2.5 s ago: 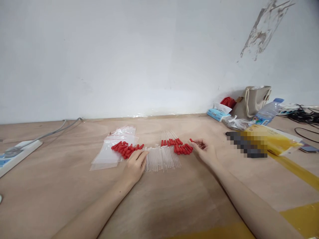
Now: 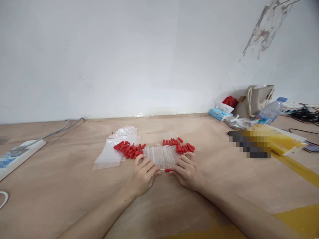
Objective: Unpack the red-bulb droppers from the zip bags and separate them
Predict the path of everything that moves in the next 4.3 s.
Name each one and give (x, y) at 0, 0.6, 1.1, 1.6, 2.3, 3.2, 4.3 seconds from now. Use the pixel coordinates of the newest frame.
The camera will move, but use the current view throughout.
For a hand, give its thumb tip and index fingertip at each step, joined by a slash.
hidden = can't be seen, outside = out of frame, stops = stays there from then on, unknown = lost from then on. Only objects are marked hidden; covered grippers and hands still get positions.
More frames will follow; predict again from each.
red rubber bulb: (168, 171) (186, 146) (191, 145) (189, 147) hidden hidden hidden
clear dropper tube: (161, 171) (158, 159) (173, 153) (171, 157) hidden hidden hidden
red rubber bulb: (180, 140) (180, 140) (180, 140) (180, 140) (181, 136) (165, 170) (199, 141)
clear dropper tube: (175, 134) (175, 134) (175, 134) (175, 134) (175, 133) (160, 170) (171, 150)
left hand: (159, 169)/(160, 170) (151, 164)/(157, 160) (173, 156)/(174, 159) (175, 166)/(173, 160) (151, 168)/(155, 167) (159, 169)/(160, 170) (170, 153)/(174, 154)
right hand: (171, 170)/(171, 171) (188, 150)/(184, 146) (190, 146)/(190, 145) (191, 146)/(191, 147) (180, 136)/(183, 137) (170, 168)/(168, 169) (197, 142)/(198, 140)

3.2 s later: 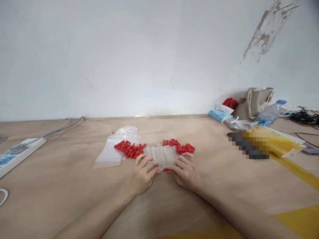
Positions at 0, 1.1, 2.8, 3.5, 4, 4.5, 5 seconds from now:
red rubber bulb: (166, 170) (199, 141) hidden hidden hidden hidden hidden
clear dropper tube: (160, 170) (171, 150) hidden hidden hidden hidden hidden
red rubber bulb: (176, 142) (176, 142) (176, 142) (176, 153) (175, 165) (169, 172) (171, 174)
clear dropper tube: hidden hidden hidden hidden (162, 161) (162, 171) (163, 172)
left hand: (159, 169)/(161, 170) (170, 153)/(175, 155) (156, 170)/(159, 160) (154, 168)/(157, 156) (157, 166)/(154, 160) (160, 169)/(162, 169) (155, 170)/(158, 170)
right hand: (171, 168)/(168, 169) (198, 143)/(198, 141) (187, 138)/(187, 138) unknown

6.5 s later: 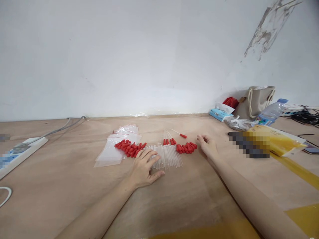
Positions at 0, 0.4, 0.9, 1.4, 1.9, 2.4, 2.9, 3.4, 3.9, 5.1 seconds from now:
red rubber bulb: (183, 136) (182, 135) (169, 164) (167, 171) (189, 144) (192, 146) (193, 145) hidden hidden hidden
clear dropper tube: (175, 131) (175, 131) (161, 164) (162, 171) (151, 147) (158, 153) hidden hidden hidden hidden
red rubber bulb: (174, 141) (174, 141) (174, 141) (174, 141) (174, 141) (174, 141) (174, 141) (174, 141) hidden (169, 162)
clear dropper tube: hidden hidden hidden hidden (170, 134) (170, 134) (170, 134) (170, 134) hidden (158, 162)
left hand: (163, 171)/(162, 158) (156, 163)/(158, 155) (158, 164)/(162, 158) (160, 168)/(160, 169) (145, 158)/(152, 147) (156, 154)/(160, 154) (161, 162)/(161, 155) (150, 168)/(154, 159) (149, 165)/(153, 155) (149, 162)/(154, 161)
right hand: (198, 135)/(196, 139) (181, 136)/(184, 136) (171, 162)/(171, 163) (173, 169)/(168, 170) (190, 148)/(188, 144) (190, 146)/(189, 144) (190, 145)/(189, 144) (175, 139)/(178, 140) unknown

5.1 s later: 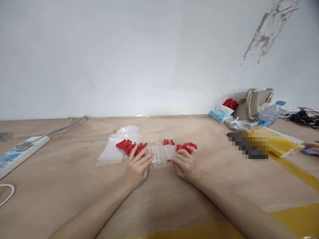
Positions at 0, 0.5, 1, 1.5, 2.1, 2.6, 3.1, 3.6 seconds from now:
red rubber bulb: (170, 161) (189, 138) (187, 146) hidden hidden hidden hidden hidden
clear dropper tube: (159, 161) (156, 146) (162, 154) hidden hidden hidden hidden hidden
red-bulb dropper: (172, 140) (172, 140) (172, 140) (172, 140) (172, 131) (166, 161) (164, 162) (165, 164)
left hand: (150, 161)/(155, 160) (155, 150)/(159, 149) (169, 162)/(165, 156) (150, 159)/(154, 154) (150, 160)/(155, 152) (157, 163)/(161, 157) (156, 163)/(161, 162) (155, 165)/(161, 164)
right hand: (175, 159)/(171, 160) (191, 142)/(190, 137) (185, 145)/(184, 145) (182, 138)/(182, 140) (176, 134)/(177, 136) (172, 161)/(171, 161) (172, 160)/(167, 160) (173, 162)/(169, 163)

